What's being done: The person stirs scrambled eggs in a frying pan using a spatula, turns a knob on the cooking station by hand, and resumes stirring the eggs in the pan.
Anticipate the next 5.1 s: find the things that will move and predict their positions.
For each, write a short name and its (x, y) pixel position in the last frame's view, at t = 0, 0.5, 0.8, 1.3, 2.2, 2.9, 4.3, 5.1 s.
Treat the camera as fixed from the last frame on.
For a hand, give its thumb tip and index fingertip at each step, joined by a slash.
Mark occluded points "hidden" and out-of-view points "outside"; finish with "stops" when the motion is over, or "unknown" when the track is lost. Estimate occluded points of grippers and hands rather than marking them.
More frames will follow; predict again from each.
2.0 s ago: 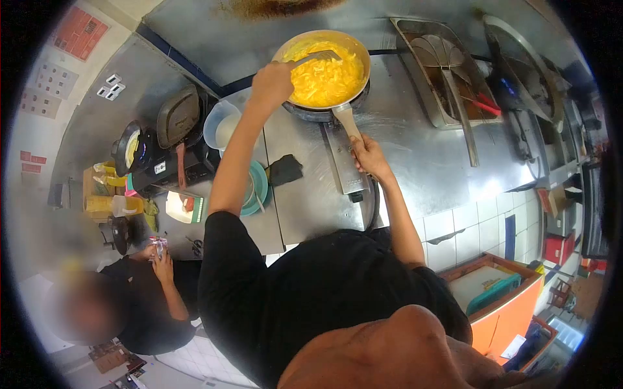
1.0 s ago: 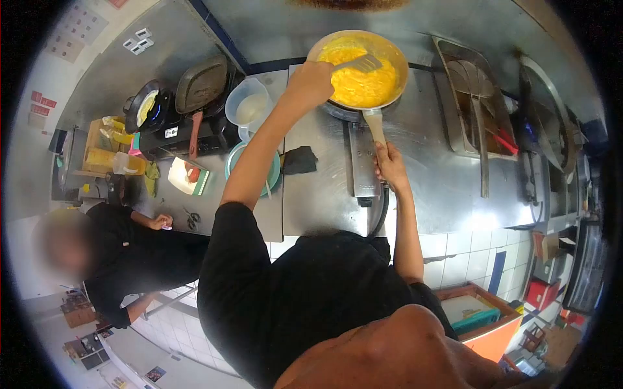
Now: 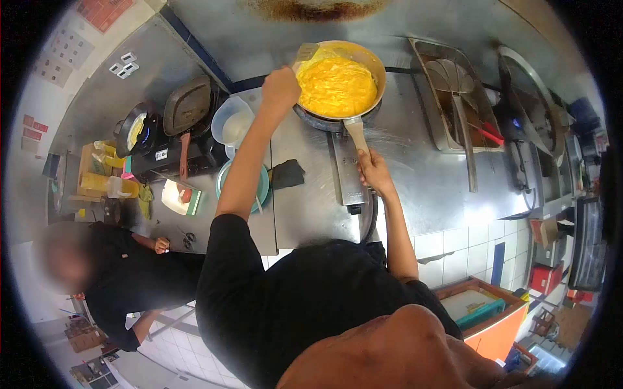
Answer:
grey slotted spatula: (300, 59) (344, 84) (298, 89) (319, 73) (334, 79) (346, 97) (321, 57) (346, 77)
left hand: (291, 81)/(288, 79) (319, 102)/(330, 86) (271, 117)/(285, 96) (303, 93)/(313, 75) (316, 98)/(322, 87) (317, 110)/(322, 105) (295, 70)/(304, 62) (319, 89)/(325, 84)

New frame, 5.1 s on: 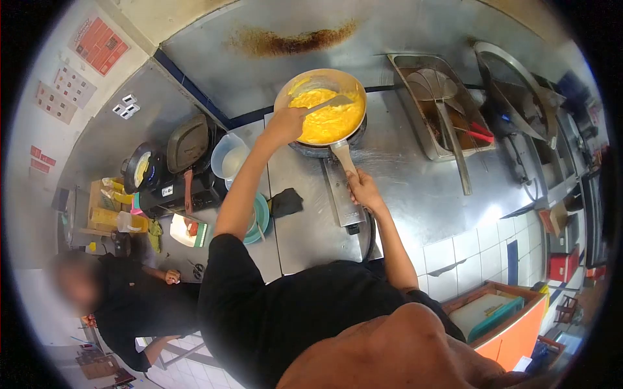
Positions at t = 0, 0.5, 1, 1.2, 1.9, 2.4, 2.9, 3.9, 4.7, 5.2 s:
grey slotted spatula: (324, 104) (313, 119) (320, 115) (331, 111) (279, 125) (304, 97) (290, 117) (323, 99) (328, 104) (284, 90)
left hand: (301, 119)/(306, 114) (295, 139)/(300, 130) (294, 130)/(297, 127) (311, 121)/(312, 121) (251, 130)/(260, 122) (282, 109)/(289, 101) (263, 111)/(271, 107) (302, 116)/(307, 110) (312, 117)/(313, 115) (268, 99)/(269, 98)

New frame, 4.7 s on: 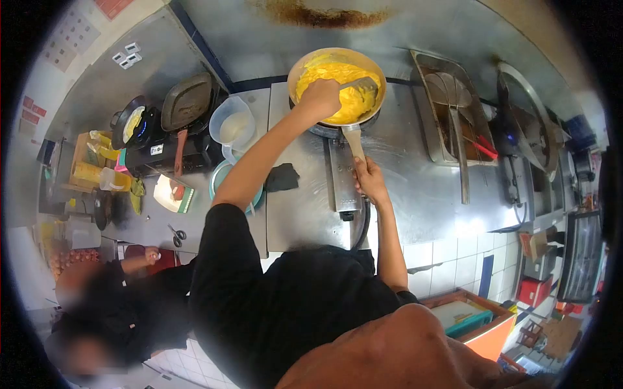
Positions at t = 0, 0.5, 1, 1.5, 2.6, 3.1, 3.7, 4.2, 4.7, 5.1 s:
grey slotted spatula: (350, 85) (307, 61) (357, 89) (313, 106) (313, 64) (314, 98) (331, 77) (345, 94) (338, 90) (354, 97)
left hand: (331, 95)/(332, 93) (290, 66)/(289, 66) (331, 99)/(336, 95) (285, 120)/(296, 110) (284, 74)/(287, 68) (284, 103)/(301, 96) (300, 86)/(309, 77) (320, 115)/(330, 102) (307, 104)/(317, 94) (332, 114)/(339, 103)

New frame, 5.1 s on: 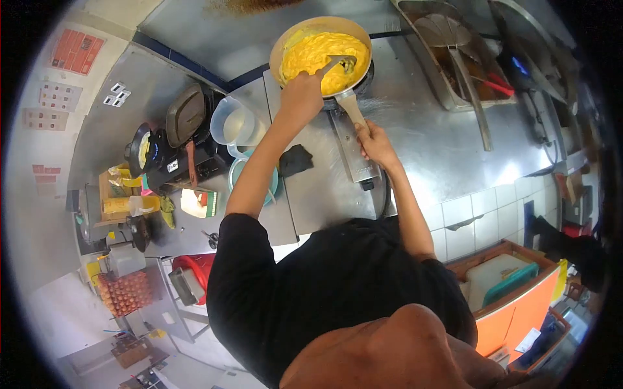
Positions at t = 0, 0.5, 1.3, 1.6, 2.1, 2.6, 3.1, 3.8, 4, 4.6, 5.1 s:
grey slotted spatula: (332, 63) (290, 39) (301, 75) (314, 74) (303, 52) (333, 44) (304, 80) (329, 40) (326, 53) (327, 82) (348, 81)
left hand: (314, 87)/(319, 74) (267, 55)/(272, 51) (271, 92)/(284, 80) (292, 97)/(301, 84) (281, 65)/(287, 58) (314, 62)/(317, 59) (257, 99)/(264, 85) (304, 59)/(307, 50) (283, 72)/(288, 60) (294, 100)/(294, 87) (325, 97)/(315, 92)
right hand: (357, 126)/(355, 130) (356, 125)/(355, 130) (356, 125)/(354, 129) (356, 125)/(354, 131) (356, 125)/(356, 132) (358, 126)/(355, 130) (359, 126)/(356, 130) (359, 126)/(357, 128) (359, 126)/(357, 127) (451, 147)/(440, 145) (548, 155)/(544, 151)

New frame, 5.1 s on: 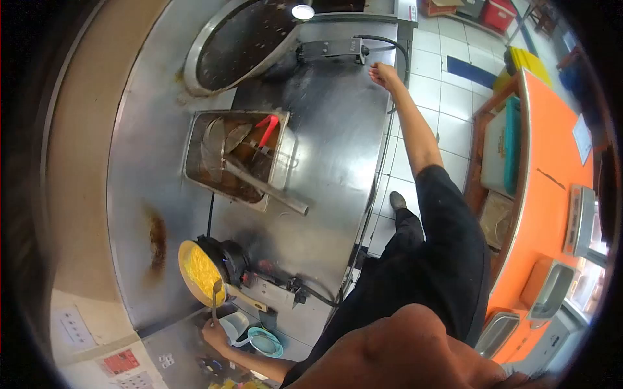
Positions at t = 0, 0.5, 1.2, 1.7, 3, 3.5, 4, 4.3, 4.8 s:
grey slotted spatula: (214, 295) (218, 293) (214, 299) (214, 297) (194, 292) (208, 313) (189, 296) (184, 298) (199, 307)
left hand: (215, 320)/(212, 320) (222, 313)/(218, 316) (215, 318)/(215, 320) (216, 308)/(215, 311) (203, 303)/(199, 298) (212, 329)/(212, 324) (195, 307)/(196, 304) (186, 306)/(186, 304) (200, 320)/(200, 314)
right hand: (374, 62)/(369, 66) (366, 49)/(364, 55) (388, 116)/(386, 122) (348, 244)/(354, 244) (240, 302)/(246, 301) stops

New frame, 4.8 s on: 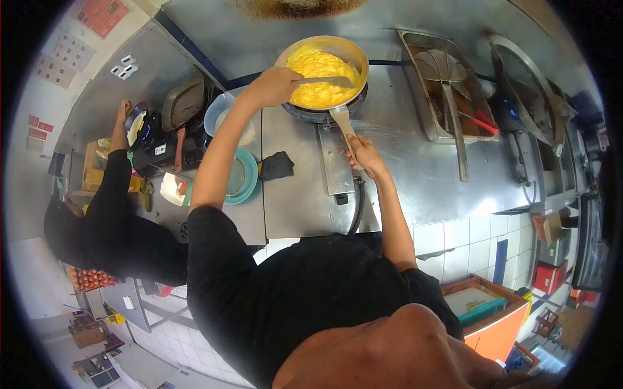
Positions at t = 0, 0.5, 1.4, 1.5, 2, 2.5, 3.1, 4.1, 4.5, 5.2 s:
grey slotted spatula: (323, 80) (322, 75) (324, 58) (334, 66) (282, 90) (300, 61) (293, 58) (321, 65) (329, 85) (285, 97)
left hand: (296, 83)/(302, 81) (298, 90)/(302, 84) (303, 63)/(305, 63) (307, 74)/(310, 70) (259, 103)/(268, 94) (277, 77)/(284, 67) (299, 74)/(297, 75) (301, 85)/(306, 77) (309, 90)/(308, 91) (260, 100)/(266, 97)

